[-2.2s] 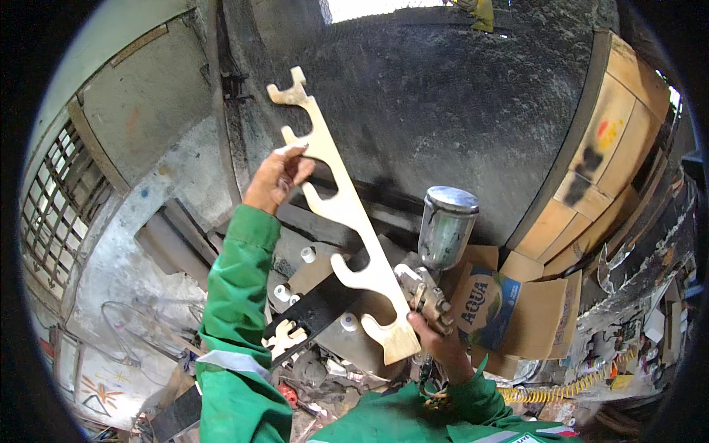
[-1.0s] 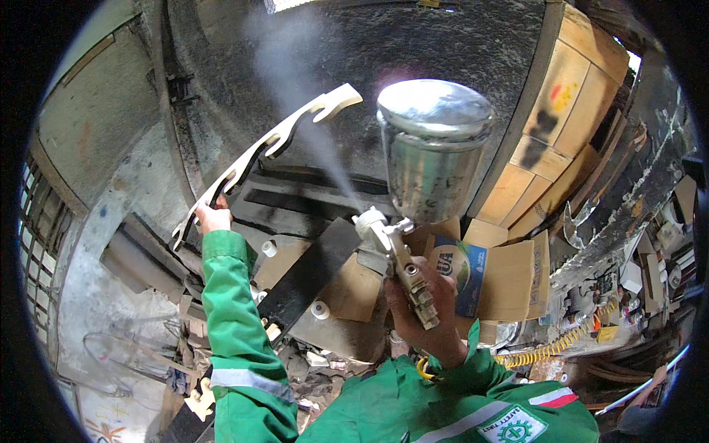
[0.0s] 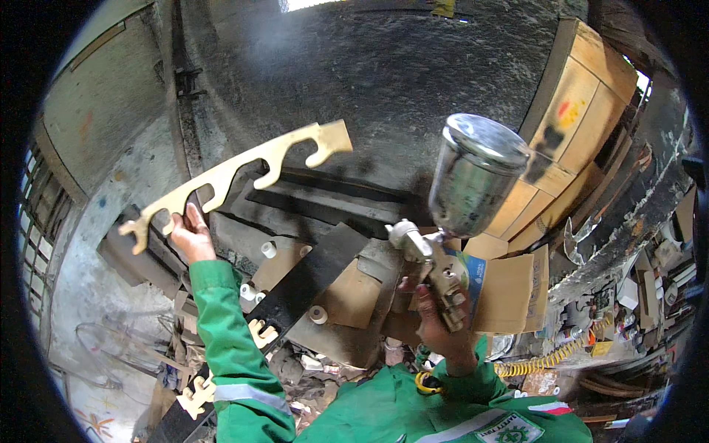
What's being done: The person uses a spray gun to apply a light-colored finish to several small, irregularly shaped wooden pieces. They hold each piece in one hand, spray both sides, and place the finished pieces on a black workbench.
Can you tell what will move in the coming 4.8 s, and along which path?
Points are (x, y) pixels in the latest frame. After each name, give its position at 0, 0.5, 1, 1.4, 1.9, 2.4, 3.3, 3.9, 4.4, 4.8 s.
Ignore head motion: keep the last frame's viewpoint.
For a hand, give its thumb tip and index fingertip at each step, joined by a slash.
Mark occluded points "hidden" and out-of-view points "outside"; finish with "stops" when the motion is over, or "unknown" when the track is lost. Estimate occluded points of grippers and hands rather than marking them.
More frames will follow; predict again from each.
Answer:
long wooden rack piece with hooks: (235, 166) (176, 245) (161, 247) (162, 242) (208, 217) (234, 216) (279, 222) (254, 213) (198, 213) (202, 226)
metal spray gun with paint cup: (449, 227) (420, 225) (381, 246) (411, 215) (440, 229) (439, 238) (434, 244) (429, 251) (392, 228) (386, 231)
left hand: (173, 215)/(178, 208) (128, 283)/(119, 275) (116, 286)/(105, 276) (108, 288)/(100, 279) (194, 188)/(181, 194) (223, 204)/(209, 208) (271, 219)/(263, 229) (232, 232)/(230, 236) (206, 256)/(203, 260) (212, 273)/(201, 274)
right hand: (413, 287)/(419, 272) (409, 275)/(407, 268) (391, 330)/(390, 309) (400, 258)/(394, 256) (436, 267)/(425, 269) (439, 274)/(427, 271) (431, 280)/(419, 281) (426, 292)/(411, 288) (375, 286)/(380, 275) (369, 286)/(371, 280)

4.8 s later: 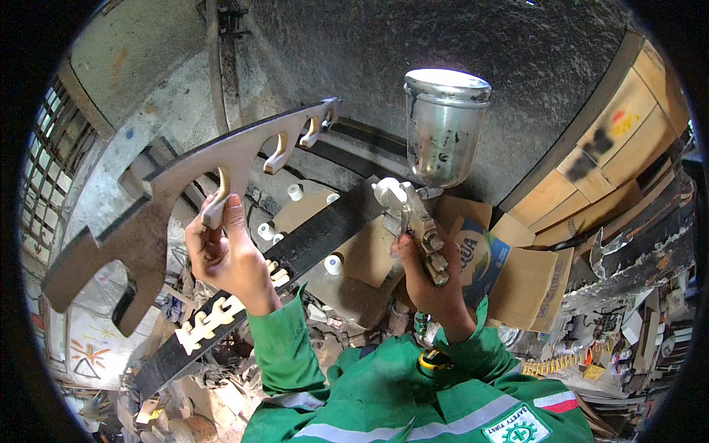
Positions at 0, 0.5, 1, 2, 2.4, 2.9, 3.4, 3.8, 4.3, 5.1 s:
long wooden rack piece with hooks: (227, 150) (237, 206) (225, 164) (274, 161) (269, 165) (200, 183) (212, 185) (221, 184) (247, 177) (248, 184)
metal spray gun with paint cup: (428, 186) (430, 183) (438, 186) (403, 178) (370, 175) (377, 192) (363, 197) (367, 196) (380, 197) (382, 195)
left hand: (230, 202)/(217, 202) (229, 219)/(211, 223) (178, 243)/(170, 241) (265, 257)/(271, 257) (265, 261)/(274, 262) (176, 245)/(177, 242) (226, 217)/(213, 221) (234, 216)/(219, 219) (260, 202)/(247, 195) (244, 204)/(232, 202)
right hand: (398, 242)/(401, 236) (404, 234)/(403, 229) (408, 238)/(411, 233) (375, 250)/(384, 236) (351, 243)/(359, 226) (350, 256)/(349, 244) (340, 259)/(351, 258) (345, 249)/(353, 248) (356, 258)/(362, 240) (358, 254)/(366, 244)

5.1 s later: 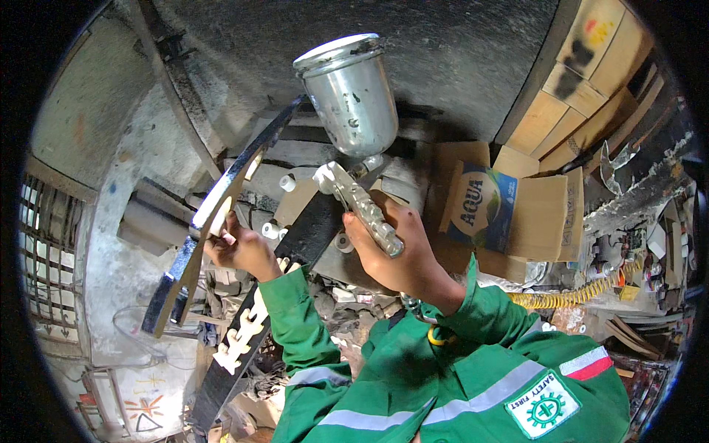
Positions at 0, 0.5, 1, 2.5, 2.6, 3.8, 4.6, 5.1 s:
long wooden rack piece with hooks: (225, 194) (222, 191) (246, 113) (285, 117) (286, 117) (260, 134) (272, 109) (276, 147)
metal spray gun with paint cup: (360, 161) (359, 158) (364, 162) (377, 162) (377, 163) (382, 149) (388, 154) (432, 135)
left hand: (228, 215)/(215, 217) (225, 220)/(214, 220) (236, 132)/(226, 144) (274, 111)/(263, 119) (274, 110)/(263, 118) (267, 144)/(261, 138) (261, 139)/(250, 136) (249, 153)/(245, 145)
right hand: (352, 230)/(358, 217) (347, 226)/(357, 211) (352, 230)/(358, 213) (366, 223)/(372, 212) (366, 222)/(372, 210) (368, 210)/(373, 203) (374, 214)/(378, 206) (398, 188)/(393, 174)

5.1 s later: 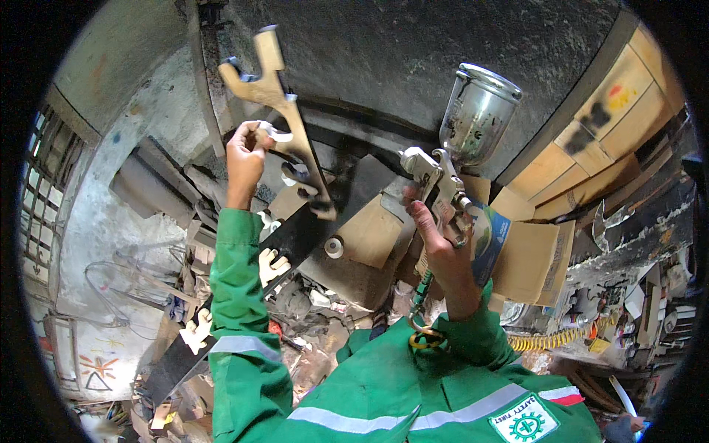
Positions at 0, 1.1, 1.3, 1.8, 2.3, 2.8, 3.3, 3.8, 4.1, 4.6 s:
long wooden rack piece with hooks: (299, 138) (390, 177) (391, 192) (387, 209) (333, 172) (273, 161) (314, 147) (328, 135) (330, 130) (334, 126)
metal spray gun with paint cup: (456, 164) (443, 134) (435, 132) (423, 146) (476, 160) (487, 166) (463, 172) (453, 178) (432, 178) (446, 181)
left hand: (272, 137)/(270, 128) (348, 114)/(360, 79) (386, 111)/(425, 57) (380, 134)/(474, 118) (249, 91)/(264, 38) (251, 72)/(237, 54) (270, 121)/(252, 111) (303, 152)/(289, 141) (305, 148)/(292, 141) (303, 141)/(290, 133)
right hand: (415, 205)/(412, 191) (399, 195)/(409, 158) (392, 218)/(399, 172) (389, 249)/(391, 189) (471, 192)/(447, 183) (502, 205)/(485, 191) (438, 238)/(436, 219) (419, 247)/(434, 224) (406, 248)/(421, 232) (414, 249)/(428, 230)

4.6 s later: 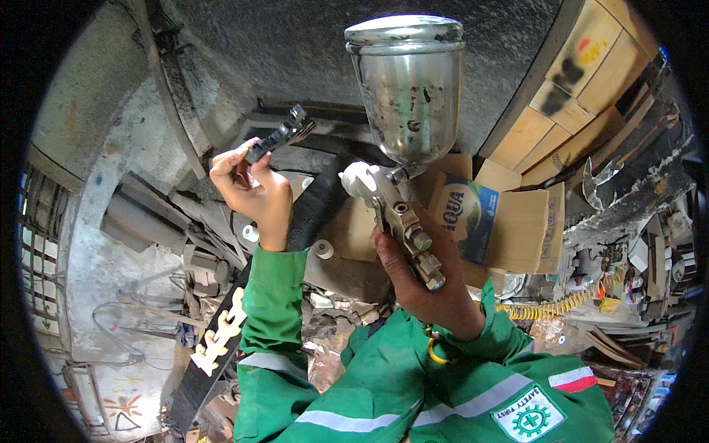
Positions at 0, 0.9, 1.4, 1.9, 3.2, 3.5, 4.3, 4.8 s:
long wooden rack piece with hooks: (284, 134) (287, 153) (270, 168) (232, 241) (285, 411) (222, 406) (213, 361) (212, 369)
metal spray gun with paint cup: (401, 168) (360, 159) (400, 173) (449, 153) (397, 149) (356, 183) (239, 324) (226, 318)
left hand: (257, 155)/(241, 151) (260, 101)/(244, 103) (212, 120)/(208, 132) (169, 271)/(174, 274) (378, 421)/(375, 422) (302, 425)/(312, 428) (263, 401)/(272, 403) (256, 411)/(257, 406)
right hand: (379, 245)/(390, 222) (344, 228)/(355, 208) (378, 229)/(385, 213) (445, 187)/(432, 186) (405, 168)/(389, 174) (361, 208)/(351, 210) (253, 345)/(252, 332) (241, 338)/(241, 330)

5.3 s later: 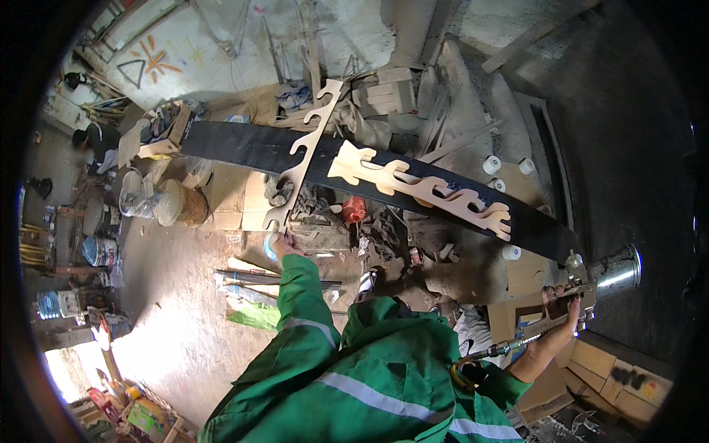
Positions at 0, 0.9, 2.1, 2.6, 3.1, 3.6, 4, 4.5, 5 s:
long wooden rack piece with hooks: (308, 155) (306, 159) (267, 135) (254, 153) (255, 146) (294, 153) (293, 164) stops
metal spray gun with paint cup: (589, 282) (583, 278) (573, 274) (568, 276) (564, 269) (568, 273) (566, 270) (561, 266) (562, 272)
left hand: (279, 232)/(280, 232) (281, 231)/(280, 224) (265, 228)/(259, 219) (256, 222)/(253, 215) (262, 233)/(260, 224) (272, 236)/(270, 230) (275, 237)/(274, 231) (269, 234)/(270, 232) (267, 234)/(268, 231)
right hand: (577, 299)/(570, 286) (571, 297)/(563, 285) (558, 295)/(548, 281) (554, 296)/(544, 283) (550, 290)/(540, 277) (556, 293)/(545, 279) (554, 291)/(543, 278) (548, 288)/(538, 274) (549, 292)/(539, 280)

